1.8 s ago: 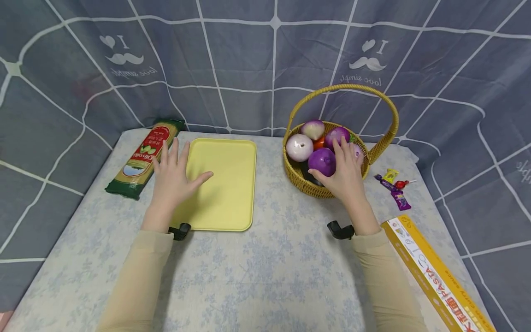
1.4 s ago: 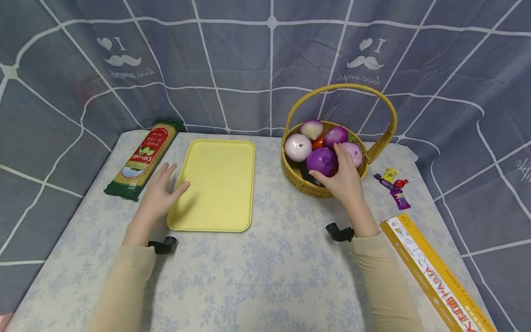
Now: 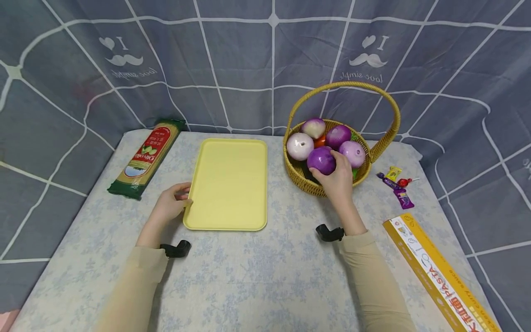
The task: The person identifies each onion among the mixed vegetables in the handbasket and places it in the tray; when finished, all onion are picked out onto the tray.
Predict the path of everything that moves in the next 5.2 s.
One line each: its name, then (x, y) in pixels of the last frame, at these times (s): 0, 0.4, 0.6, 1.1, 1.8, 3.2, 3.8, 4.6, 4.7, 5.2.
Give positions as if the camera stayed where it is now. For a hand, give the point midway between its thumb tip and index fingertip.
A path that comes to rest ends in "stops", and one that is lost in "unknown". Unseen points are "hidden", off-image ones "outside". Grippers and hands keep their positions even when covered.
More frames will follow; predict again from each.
yellow tray: (230, 184) (236, 183) (238, 184) stops
deep violet onion: (321, 160) (318, 159) (308, 156) (265, 158) (234, 157) (229, 161) stops
left hand: (187, 192) (194, 192) (197, 193) stops
right hand: (319, 160) (316, 157) (307, 156) (264, 157) (231, 156) (280, 150) (309, 142) (304, 142) stops

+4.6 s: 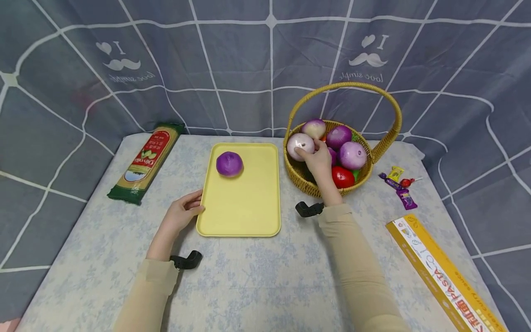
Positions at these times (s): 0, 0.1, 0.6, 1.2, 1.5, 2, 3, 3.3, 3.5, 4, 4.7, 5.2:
white onion: (300, 147) (300, 147) (301, 149) (288, 149) (272, 154) (252, 167) stops
right hand: (304, 143) (303, 144) (304, 147) (292, 146) (276, 152) (254, 164) (260, 162) (261, 162) (261, 162) (300, 158) (350, 155) (348, 153)

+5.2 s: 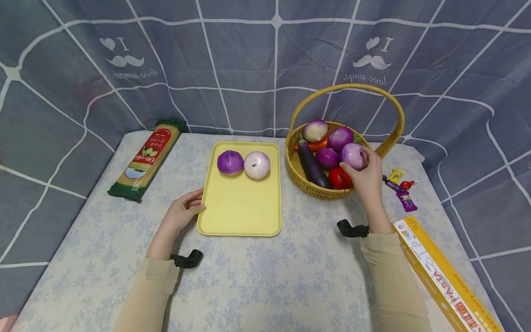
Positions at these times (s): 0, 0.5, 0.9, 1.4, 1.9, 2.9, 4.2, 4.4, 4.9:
light lilac onion: (353, 157) (352, 155) (352, 154) (335, 157) (286, 168) (240, 183) (232, 183) stops
right hand: (350, 154) (348, 152) (348, 152) (333, 152) (285, 165) (233, 183) (230, 182) (239, 177) (279, 165)

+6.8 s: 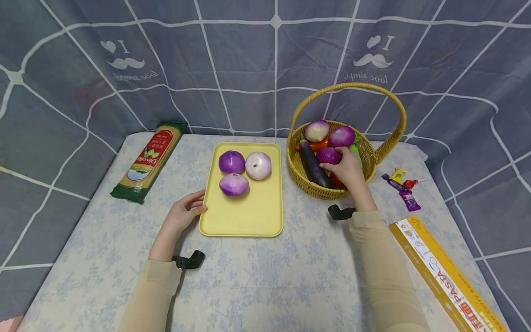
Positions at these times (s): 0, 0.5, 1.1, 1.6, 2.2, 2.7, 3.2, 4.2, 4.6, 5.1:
magenta ribbed onion: (329, 157) (329, 156) (329, 156) (330, 155) (325, 154) (291, 170) (269, 183) (263, 188) (262, 187) (257, 189)
right hand: (328, 156) (328, 156) (329, 155) (329, 153) (326, 152) (293, 169) (271, 184) (262, 190) stops

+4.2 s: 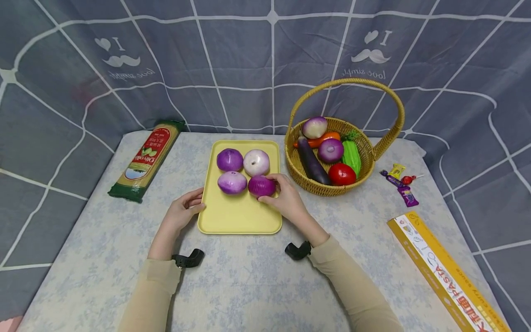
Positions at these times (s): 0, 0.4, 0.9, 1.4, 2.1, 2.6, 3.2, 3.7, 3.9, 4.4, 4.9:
right hand: (260, 188) (260, 186) (259, 187) (262, 188) (303, 162) (335, 148) (330, 145) (328, 146) (327, 148) (326, 149) (330, 147)

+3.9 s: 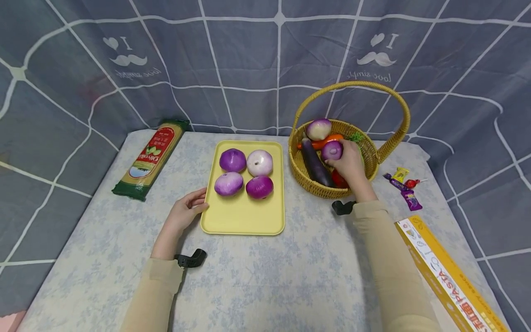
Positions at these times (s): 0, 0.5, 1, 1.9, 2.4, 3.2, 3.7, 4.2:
purple onion with pale tip: (333, 151) (331, 152) (335, 150) (318, 160) (279, 190) (240, 216) (235, 212) (235, 212)
right hand: (331, 150) (329, 151) (334, 149) (318, 160) (280, 189) (238, 216) stops

